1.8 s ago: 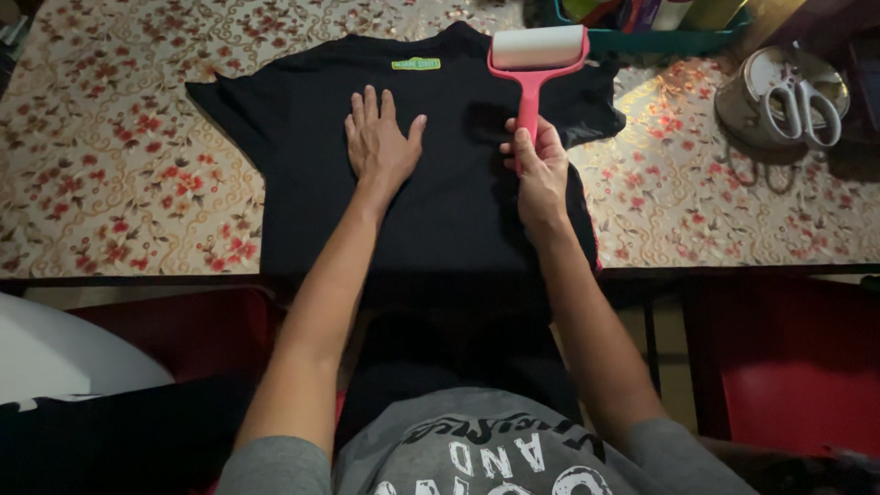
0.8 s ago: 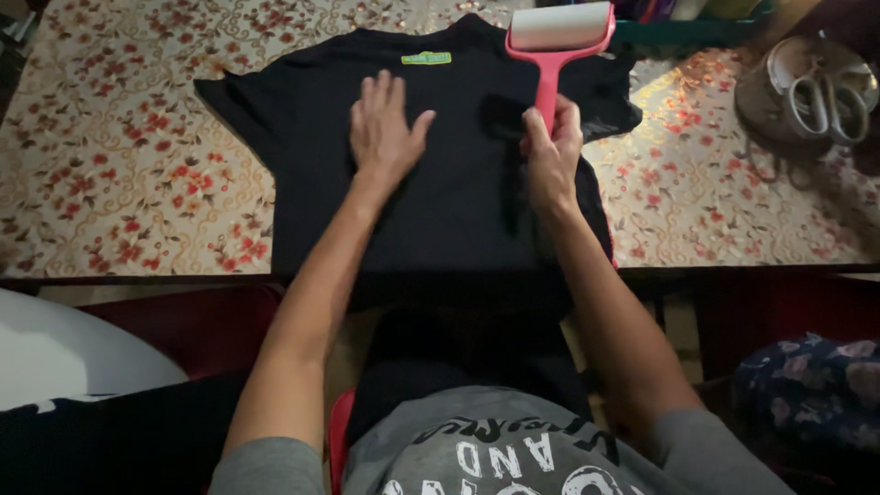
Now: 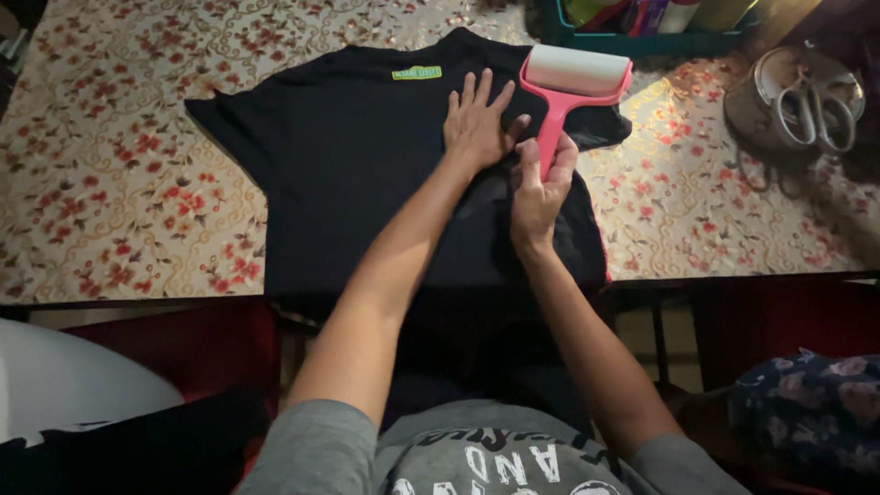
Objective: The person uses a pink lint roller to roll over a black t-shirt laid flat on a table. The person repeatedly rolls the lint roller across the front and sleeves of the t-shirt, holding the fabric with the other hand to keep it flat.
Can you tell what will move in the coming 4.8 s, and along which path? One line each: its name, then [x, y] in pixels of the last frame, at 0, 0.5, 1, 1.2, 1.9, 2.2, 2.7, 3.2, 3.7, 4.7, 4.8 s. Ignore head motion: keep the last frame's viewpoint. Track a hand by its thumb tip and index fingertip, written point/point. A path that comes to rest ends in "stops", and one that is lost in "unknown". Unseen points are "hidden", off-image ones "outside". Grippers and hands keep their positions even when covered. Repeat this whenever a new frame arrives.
pink lint roller: [568, 96] [560, 96] [558, 92] [550, 94] [542, 94] [502, 110] [473, 162] [471, 147] [470, 118] [468, 136] [478, 145]
left hand: [527, 119]/[510, 78] [404, 124]/[366, 91] [383, 125]/[343, 99] [383, 124]/[342, 98] [385, 127]/[344, 100] [385, 124]/[344, 94] [379, 113]/[344, 90] [395, 130]/[383, 85] [411, 96]/[429, 70] stops
right hand: [531, 144]/[544, 132] [524, 144]/[539, 131] [513, 147]/[537, 120] [510, 148]/[532, 121] [508, 153]/[527, 126] [498, 155]/[501, 146] [484, 188]/[501, 166] [477, 175]/[494, 155] [480, 124]/[496, 125] [483, 166]/[496, 139] [494, 178]/[507, 150]

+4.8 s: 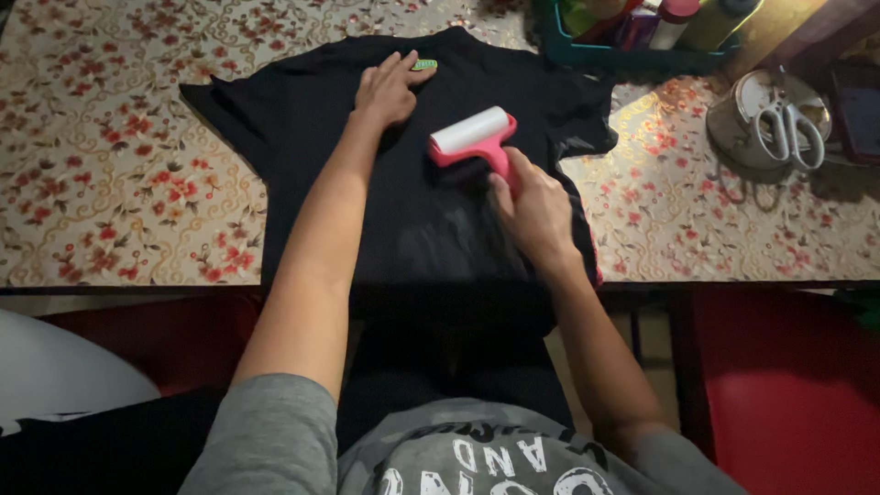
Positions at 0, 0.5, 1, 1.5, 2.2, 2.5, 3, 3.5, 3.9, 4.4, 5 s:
pink lint roller: [480, 143] [565, 185] [457, 120] [493, 115] [553, 143] [525, 75] [439, 117] [502, 187] [553, 188] [333, 76] [325, 74]
left hand: [403, 93]/[432, 68] [405, 93]/[431, 65] [333, 99]/[301, 71] [353, 94]/[336, 59] [361, 99]/[359, 74] [375, 106]/[360, 76] [367, 98]/[374, 67] [358, 111]/[390, 88] [360, 94]/[364, 63] [265, 90]/[235, 79] [240, 84]/[235, 77]
right hand: [496, 176]/[508, 148] [587, 217]/[599, 183] [487, 138]/[491, 112] [536, 141]/[531, 110] [592, 158]/[592, 131] [574, 103]/[571, 100] [480, 144]/[484, 116] [537, 216]/[533, 185] [593, 212]/[585, 169] [364, 105]/[358, 64] [360, 106]/[361, 74]

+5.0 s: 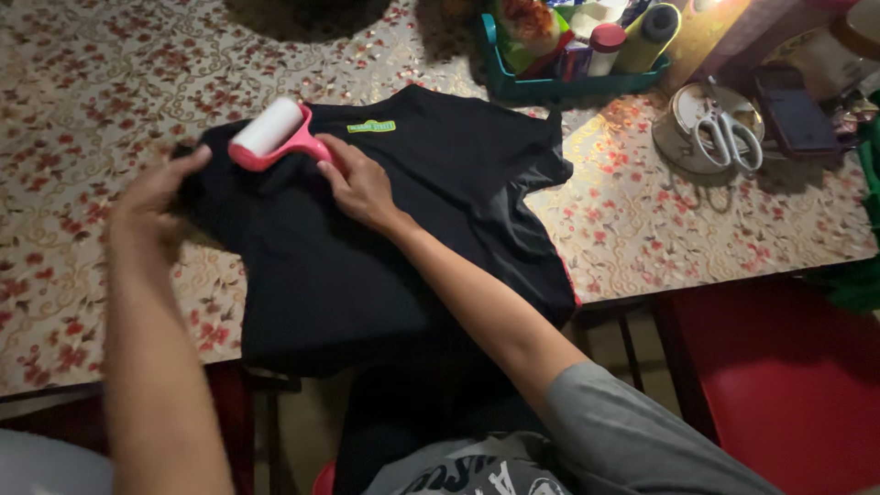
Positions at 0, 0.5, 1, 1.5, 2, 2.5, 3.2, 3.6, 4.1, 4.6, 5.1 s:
pink lint roller: [285, 139] [327, 106] [345, 93] [357, 103] [391, 82] [413, 81] [414, 70] [423, 60] [387, 114] [399, 124] [379, 131]
black t-shirt: [393, 224] [389, 229] [398, 223] [398, 223] [398, 229] [370, 229] [368, 230] [378, 227] stops
left hand: [202, 155]/[197, 148] [129, 184]/[113, 183] [229, 146]/[225, 150] [292, 170]/[249, 143] [238, 187]/[187, 171] [304, 153]/[270, 125] [409, 136]/[398, 109] [401, 141]/[374, 110] [316, 167]/[262, 144] [317, 156]/[277, 137] [310, 153]/[313, 120]
right hand: [321, 164]/[319, 135] [352, 146]/[360, 123] [363, 138]/[373, 115] [372, 142]/[385, 118] [399, 123]/[412, 106] [419, 125]/[433, 107] [430, 105]/[438, 93] [432, 99]/[441, 89] [401, 152]/[410, 138] [404, 157]/[418, 142] [393, 151]/[402, 129]

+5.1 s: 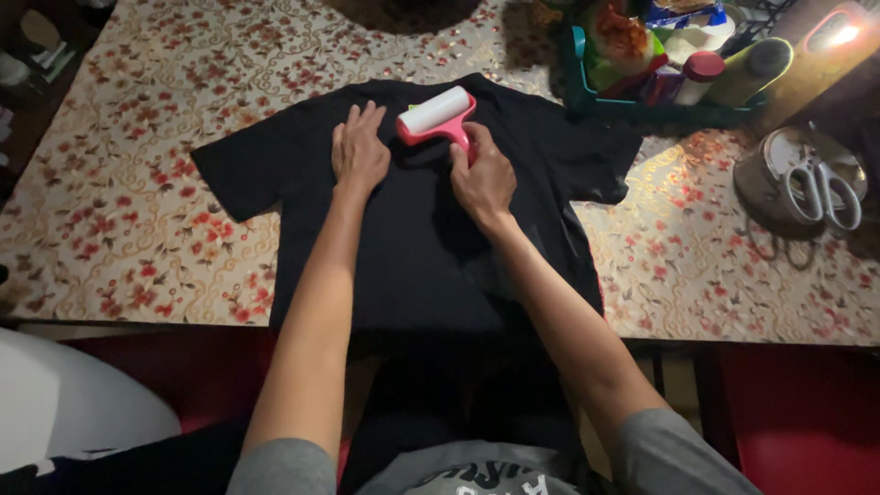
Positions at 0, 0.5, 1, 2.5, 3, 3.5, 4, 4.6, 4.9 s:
pink lint roller: [444, 122] [466, 147] [471, 126] [462, 142] [536, 202] [512, 124] [535, 157] [649, 195] [519, 156]
left hand: [374, 136]/[381, 106] [373, 135]/[378, 106] [408, 118]/[431, 103] [400, 127]/[427, 107] [396, 129]/[425, 108] [425, 130]/[442, 104] [419, 131]/[439, 101] [423, 128]/[443, 101] [399, 125]/[425, 108]
right hand: [454, 144]/[466, 123] [488, 165]/[493, 142] [499, 146]/[504, 129] [481, 168]/[490, 143] [560, 229]/[563, 199] [529, 144]/[539, 119] [556, 182]/[560, 157] [674, 226]/[686, 197] [539, 181]/[551, 152]

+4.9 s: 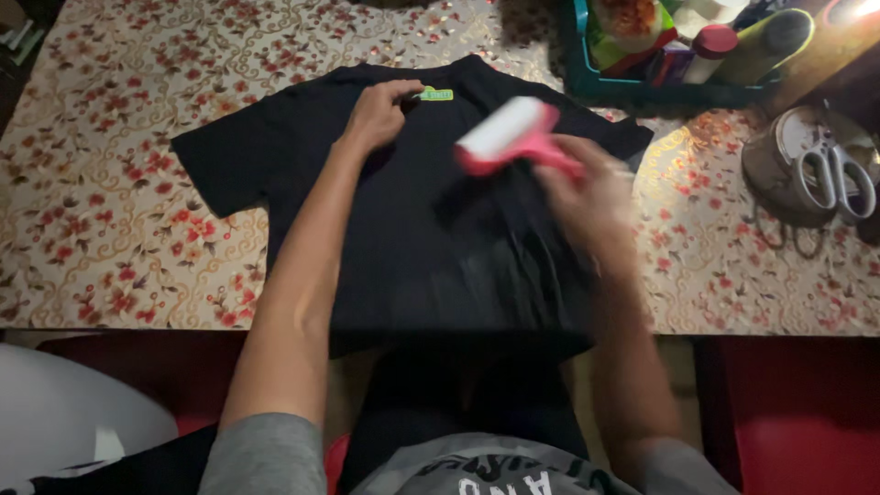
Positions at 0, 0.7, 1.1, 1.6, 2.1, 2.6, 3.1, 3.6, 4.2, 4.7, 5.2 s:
pink lint roller: [520, 140] [490, 214] [556, 268] [512, 184] [515, 154] [522, 95] [554, 93] [592, 87] [473, 145] [470, 182] [545, 245]
black t-shirt: [426, 206] [426, 206] [426, 206] [426, 206] [426, 206] [423, 199] [433, 196] [448, 190] [451, 206] stops
left hand: [390, 105]/[417, 86] [429, 112]/[420, 80] [427, 109]/[418, 79] [428, 127]/[407, 94] [435, 137]/[409, 104] [446, 139]/[421, 126] [497, 122]/[502, 95] [496, 106]/[501, 72] [401, 127]/[407, 101] [418, 127]/[422, 108] [418, 124]/[424, 105]
right hand: [542, 167]/[554, 136] [500, 252]/[512, 223] [576, 307]/[592, 268] [526, 223]/[545, 191] [519, 194]/[536, 172] [524, 127]/[540, 118] [553, 129]/[567, 124] [587, 120]/[602, 111] [491, 174]/[502, 144] [481, 213]/[488, 180] [573, 277]/[577, 240]

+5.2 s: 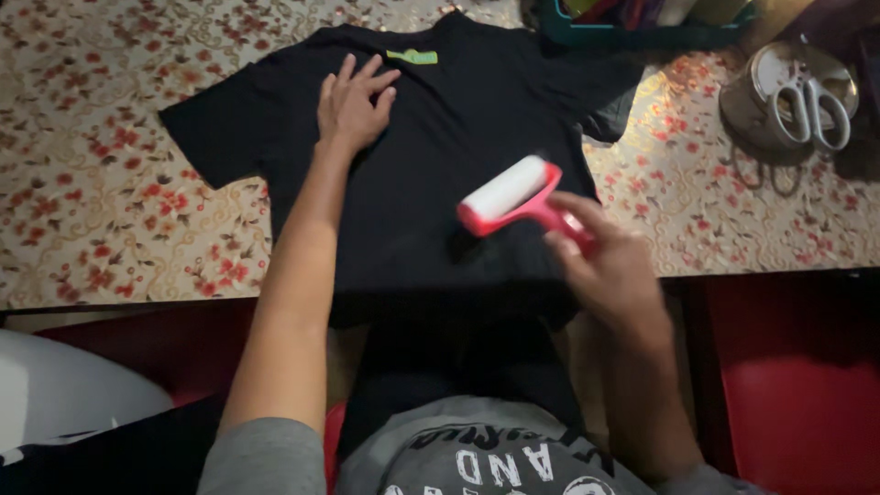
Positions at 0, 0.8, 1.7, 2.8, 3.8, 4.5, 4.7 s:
pink lint roller: [524, 205] [498, 178] [488, 112] [580, 61] [612, 107] [551, 60] [579, 82]
left hand: [392, 92]/[397, 72] [391, 101]/[424, 78] [392, 103]/[423, 81] [477, 116]/[466, 71] [506, 120]/[477, 60] [501, 119]/[461, 48] [495, 122]/[451, 50]
right hand: [552, 236]/[555, 198] [514, 210]/[521, 176] [505, 136]/[513, 104] [584, 115]/[572, 112] [643, 107]/[646, 105] [575, 56]/[588, 53] [601, 78]/[614, 74]

